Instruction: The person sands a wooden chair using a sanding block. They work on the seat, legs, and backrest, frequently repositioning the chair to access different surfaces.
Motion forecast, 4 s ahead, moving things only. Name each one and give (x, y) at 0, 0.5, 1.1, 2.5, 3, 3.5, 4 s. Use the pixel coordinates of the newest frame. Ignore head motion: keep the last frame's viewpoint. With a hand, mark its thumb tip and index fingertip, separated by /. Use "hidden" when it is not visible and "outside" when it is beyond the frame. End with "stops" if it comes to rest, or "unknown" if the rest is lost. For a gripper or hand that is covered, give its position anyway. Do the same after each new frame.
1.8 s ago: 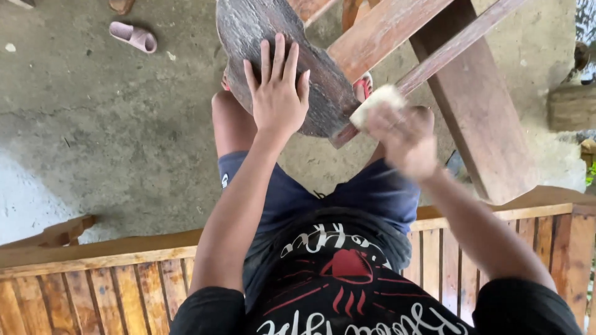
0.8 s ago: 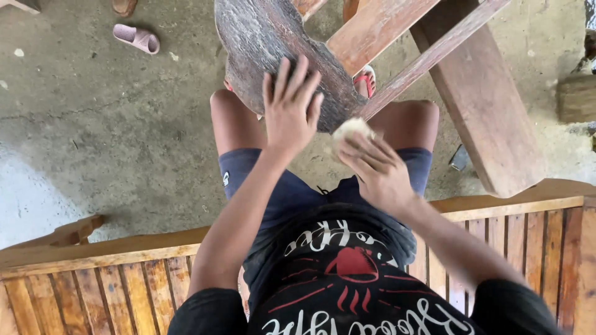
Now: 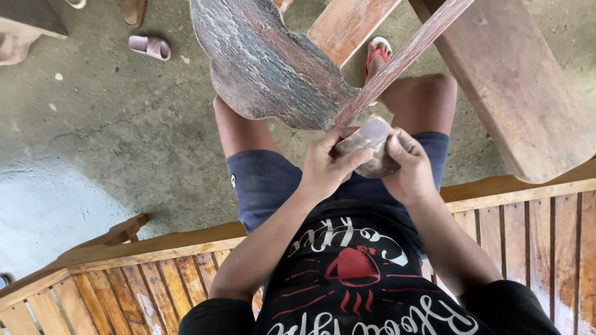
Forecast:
folded sandpaper sheet: (371, 146) (332, 106) (342, 85) (315, 111) (326, 98) (315, 105) (295, 153)
left hand: (372, 156)/(364, 129) (354, 131)/(364, 117) (373, 103)/(376, 88) (346, 121)/(357, 104) (350, 114)/(365, 96) (331, 128)/(349, 105) (309, 167)/(313, 163)
right hand: (392, 136)/(385, 141) (526, 123)/(522, 127) (549, 141)/(542, 142) (544, 116)/(544, 129) (542, 119)/(542, 126) (540, 120)/(536, 133) (474, 142)/(469, 143)

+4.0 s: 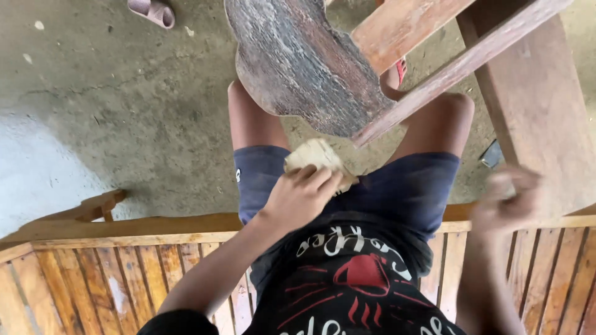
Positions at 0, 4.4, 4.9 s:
folded sandpaper sheet: (319, 162) (499, 65) (523, 58)
left hand: (332, 179)/(336, 175) (339, 8)/(333, 3) (337, 9)/(330, 6)
right hand: (504, 179)/(495, 177) (487, 71)/(471, 65) (485, 78)/(462, 59)

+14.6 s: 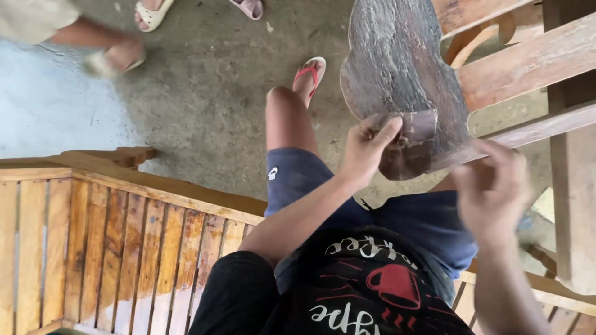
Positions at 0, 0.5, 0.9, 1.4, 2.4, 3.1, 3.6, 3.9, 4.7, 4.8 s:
folded sandpaper sheet: (408, 141) (426, 134) (373, 92) (362, 78) (357, 71) (359, 78) (360, 100) (356, 85) (419, 125) (419, 127)
left hand: (398, 125)/(407, 124) (335, 107)/(351, 103) (358, 88)/(367, 84) (361, 88)/(371, 83) (357, 86)/(371, 82) (357, 86)/(368, 85) (356, 89)/(363, 86) (352, 88)/(359, 90) (347, 105)/(346, 92) (348, 104)/(347, 92)
right hand: (463, 163)/(481, 144) (422, 129)/(428, 125) (354, 90)/(378, 89) (349, 83)/(379, 79) (348, 75)/(376, 74) (349, 81)/(375, 77) (348, 90)/(374, 93) (345, 83)/(374, 85) (407, 117)/(426, 121) (406, 116)/(426, 119)

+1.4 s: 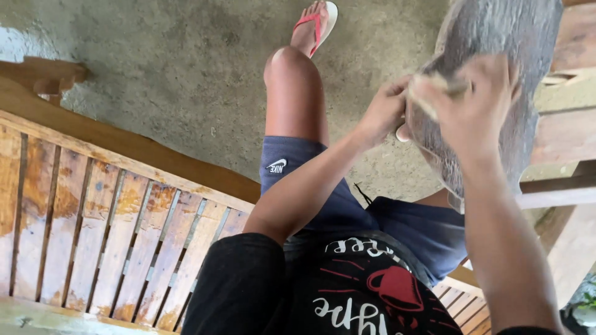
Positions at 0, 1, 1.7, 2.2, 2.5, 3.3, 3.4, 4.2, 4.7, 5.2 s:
folded sandpaper sheet: (438, 90) (432, 77) (431, 88) (426, 118) (431, 99) (487, 172) (488, 174) (491, 173) (493, 136) (474, 151)
left hand: (418, 94)/(433, 92) (417, 91)/(432, 90) (417, 91)/(430, 94) (415, 95)/(427, 96) (413, 94)/(421, 100) (412, 121)/(407, 98) (411, 119)/(407, 98) (402, 105)/(406, 98) (378, 90)/(368, 115) (394, 15)/(387, 51)
right hand: (416, 90)/(459, 100) (417, 78)/(455, 90) (416, 85)/(453, 94) (414, 99)/(447, 116) (416, 91)/(454, 108) (480, 161)/(494, 168) (480, 160)/(495, 166) (485, 158)/(498, 166) (449, 175)/(497, 154) (461, 153)/(442, 148)

